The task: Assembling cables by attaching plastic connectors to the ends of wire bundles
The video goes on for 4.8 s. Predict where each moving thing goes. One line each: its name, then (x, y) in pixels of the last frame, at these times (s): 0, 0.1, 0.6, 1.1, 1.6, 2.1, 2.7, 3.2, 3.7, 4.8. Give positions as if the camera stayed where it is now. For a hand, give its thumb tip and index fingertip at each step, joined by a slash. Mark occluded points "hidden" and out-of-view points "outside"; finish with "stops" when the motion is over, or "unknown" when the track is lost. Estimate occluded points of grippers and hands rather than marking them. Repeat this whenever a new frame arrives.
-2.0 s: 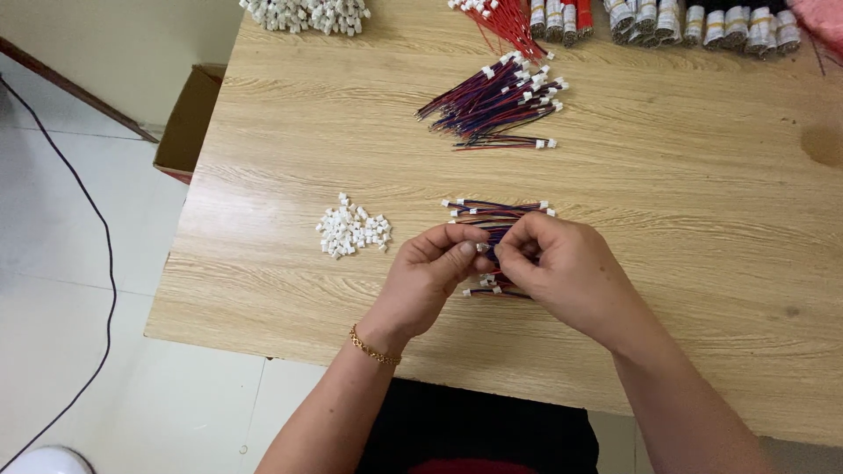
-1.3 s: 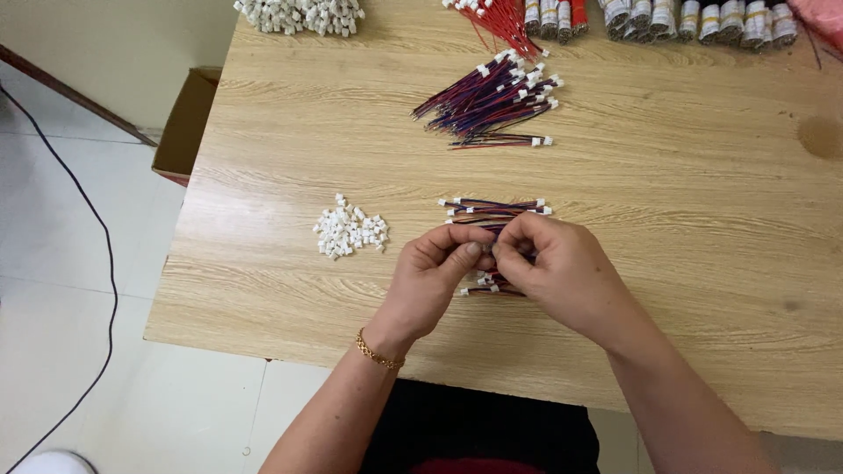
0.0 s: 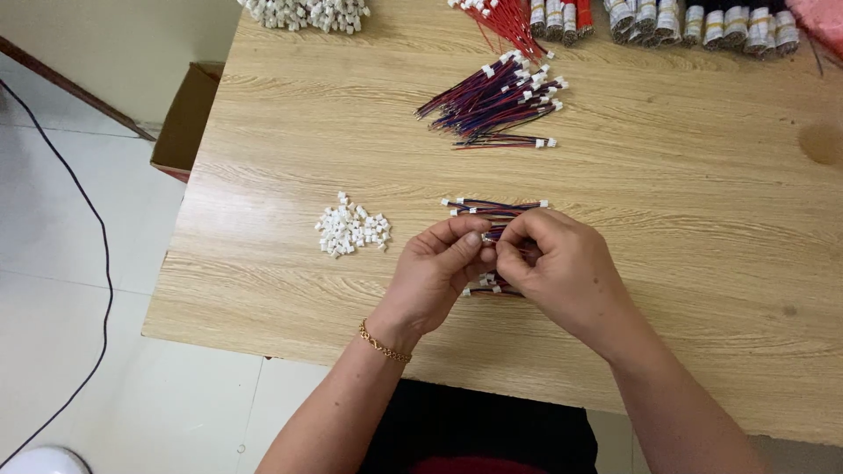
red, blue and black cable: (494, 238) (494, 238) (489, 227) (506, 209) hidden hidden hidden hidden hidden hidden
red, blue and black cable: (507, 145) (507, 145) (507, 145) (507, 142) (521, 174) (519, 227) (503, 239) (486, 250) (486, 251) (500, 234)
left hand: (478, 238)/(486, 227) (478, 237)/(486, 226) (477, 231)/(486, 221) (460, 224)/(469, 209) (479, 206)/(480, 180) (511, 236)/(521, 226) (462, 246)/(464, 256) (468, 241)/(476, 232) (470, 246)/(474, 245) (347, 196)/(342, 198)
right hand: (499, 245)/(505, 245) (498, 247)/(505, 246) (498, 232)/(495, 227) (537, 156)/(538, 142) (560, 167)/(556, 162) (535, 230)/(525, 215) (561, 222)/(565, 192) (501, 257)/(495, 255) (497, 259)/(493, 257) (510, 240)/(507, 248)

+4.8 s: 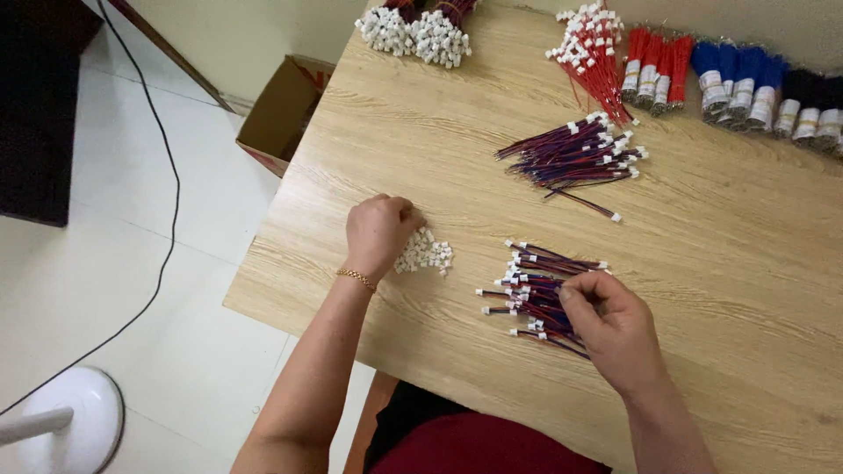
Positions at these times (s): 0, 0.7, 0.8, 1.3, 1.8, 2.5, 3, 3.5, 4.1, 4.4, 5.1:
red, blue and black cable: (561, 288) (554, 275) (551, 276) (539, 277) (540, 284) (544, 286) (548, 292) (550, 292) (551, 295) stops
small white plastic connector: hidden hidden (471, 226) (515, 264) (524, 280) (535, 285) (529, 283) (532, 285) (534, 290) (535, 291) (542, 294)
left hand: (417, 217)/(410, 217) (455, 224)/(460, 217) (467, 226)/(474, 219) (511, 269)/(520, 255) (519, 279)/(527, 270) (531, 286)/(535, 279) (524, 284)/(532, 273) (528, 283)/(539, 275) (527, 287)/(540, 279) (528, 289)/(540, 281) (532, 293)/(539, 285)
right hand: (566, 293)/(562, 300) (557, 281)/(553, 280) (553, 284)/(551, 281) (544, 291)/(545, 287) (541, 290)/(545, 289) (548, 298)/(546, 294) (554, 304)/(554, 302) (556, 306)/(553, 304) (555, 307)/(552, 305) (557, 307)/(557, 309) (559, 306)/(563, 310)

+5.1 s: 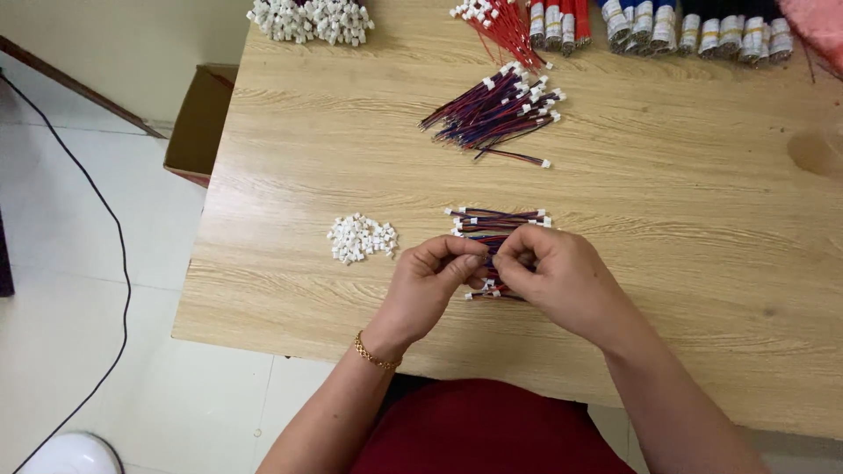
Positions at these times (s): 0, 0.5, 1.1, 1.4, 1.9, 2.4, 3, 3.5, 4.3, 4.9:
red, blue and black cable: (491, 259) (493, 253) (481, 238) (483, 237) (487, 239) (486, 242) (482, 237) (499, 226) hidden hidden
red, blue and black cable: (515, 155) (515, 155) (515, 155) (515, 155) (515, 155) (515, 155) (515, 155) (512, 163) (513, 208) (514, 212)
small white plastic connector: (483, 258) (485, 252) (473, 237) (474, 235) (477, 239) (478, 242) (477, 239) hidden hidden hidden
left hand: (473, 259)/(480, 249) (478, 254)/(485, 245) (468, 238)/(475, 231) (469, 235)/(476, 229) (472, 240)/(479, 233) (471, 241)/(478, 235) (474, 242)/(477, 234) (456, 238)/(460, 222) (505, 216)/(511, 209) (462, 234)/(468, 236)
right hand: (495, 266)/(500, 270) (500, 258)/(501, 261) (481, 245)/(475, 239) (489, 250)/(489, 248) (494, 246)/(495, 250) (494, 248)/(497, 254) (485, 241)/(488, 242) (535, 176)/(543, 170) (523, 200)/(514, 204) (567, 181)/(565, 191)

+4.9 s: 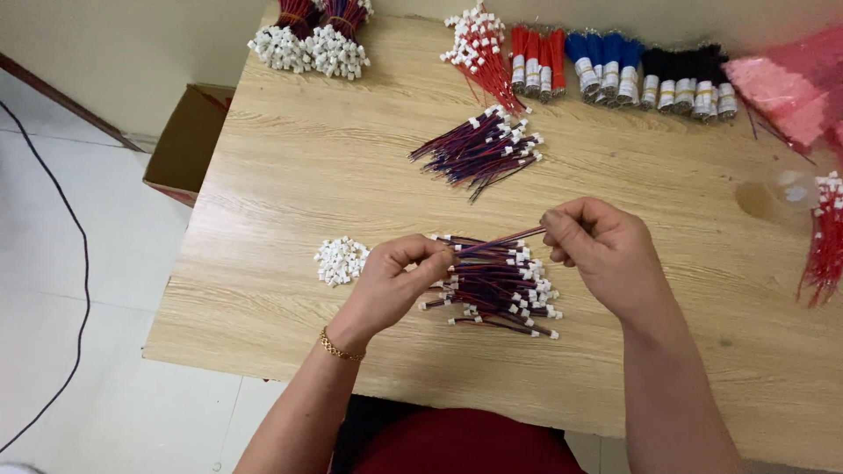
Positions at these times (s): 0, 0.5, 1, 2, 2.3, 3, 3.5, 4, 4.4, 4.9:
red, blue and black cable: (501, 241) (470, 261) (471, 252) (464, 260) (450, 260) (434, 284) (442, 277) (441, 282) (441, 283) (451, 277)
left hand: (452, 260)/(457, 262) (470, 267)/(472, 270) (435, 243)/(449, 250) (458, 260)/(457, 260) (446, 262)/(448, 263) (369, 252)/(366, 241) (376, 251)/(376, 248) (374, 263)/(376, 256) (384, 273)/(381, 273) (434, 265)/(445, 255)
right hand: (549, 215)/(547, 224) (481, 263)/(480, 262) (496, 265)/(492, 265) (482, 266)/(480, 262) (467, 265)/(457, 255) (450, 290)/(448, 289) (455, 284)/(454, 283) (455, 286)/(453, 287) (453, 291)/(452, 290) (465, 287)/(464, 288)

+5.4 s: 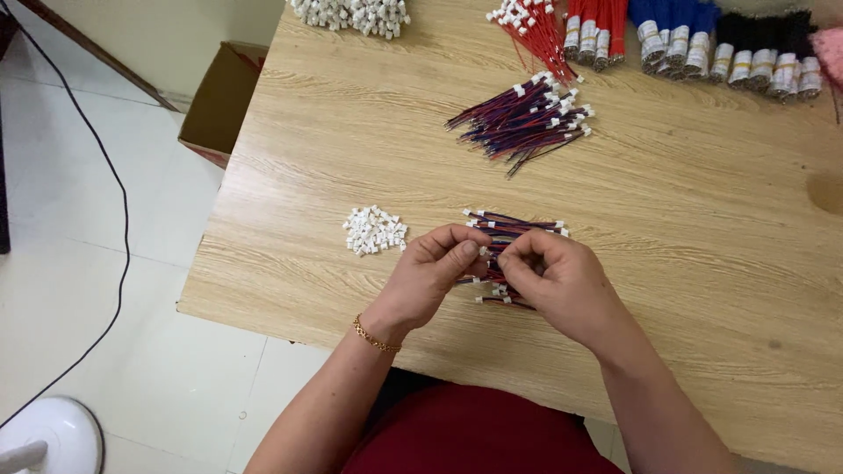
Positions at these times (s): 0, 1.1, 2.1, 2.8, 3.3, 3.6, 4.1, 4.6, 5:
red, blue and black cable: (498, 257) (494, 255) (486, 244) (498, 243) (501, 239) (499, 235) (520, 233) hidden hidden
red, blue and black cable: hidden hidden hidden hidden hidden hidden (547, 148) (555, 145) (549, 209)
small white plastic connector: (482, 250) (486, 252) (480, 233) (489, 239) (493, 239) (495, 234) hidden hidden hidden
left hand: (473, 245)/(483, 239) (481, 245)/(489, 241) (476, 227)/(485, 226) (483, 232)/(493, 230) (486, 234)/(494, 232) (488, 229)/(495, 225) (479, 235)/(482, 229) (473, 227)/(479, 217) (555, 218)/(563, 183)
right hand: (503, 270)/(503, 274) (504, 267)/(503, 271) (496, 254)/(493, 248) (512, 250)/(513, 251) (517, 239)/(519, 249) (508, 231)/(512, 242) (584, 154)/(590, 143) (586, 148)/(597, 148) (569, 226)/(572, 216)

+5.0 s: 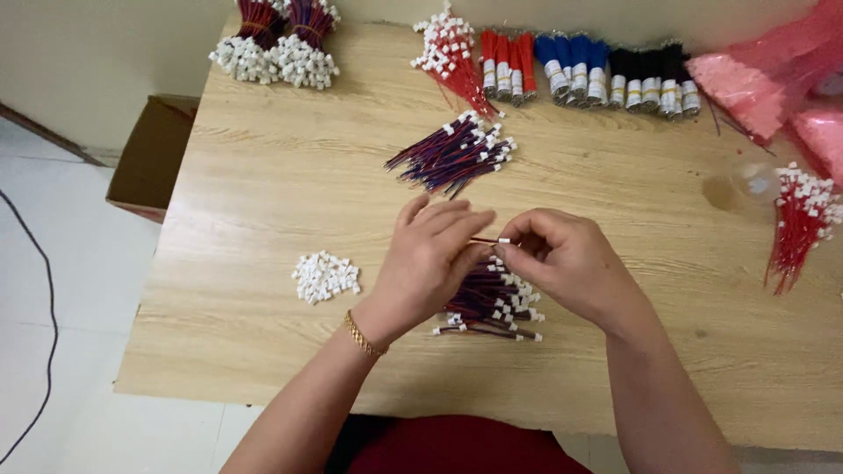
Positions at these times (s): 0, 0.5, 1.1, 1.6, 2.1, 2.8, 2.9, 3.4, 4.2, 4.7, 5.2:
red, blue and black cable: (485, 241) (485, 266) (445, 277) (454, 278) (450, 278) (455, 282) (451, 283) (443, 286) stops
left hand: (490, 250)/(493, 217) (443, 277)/(448, 279) (446, 285)/(449, 285) (452, 282)/(450, 270) (440, 271)/(445, 268) (379, 273)/(380, 255) (343, 269)/(343, 256) (361, 295)/(363, 284) (434, 288)/(433, 269) (424, 279)/(432, 271) (422, 279)/(432, 273)
right hand: (504, 255)/(505, 245) (529, 266)/(531, 260) (450, 284)/(446, 275) (461, 279)/(457, 281) (460, 280)/(456, 278) (459, 288)/(458, 286) (457, 288)/(457, 286) (447, 289)/(447, 288) (453, 297)/(453, 297) stops

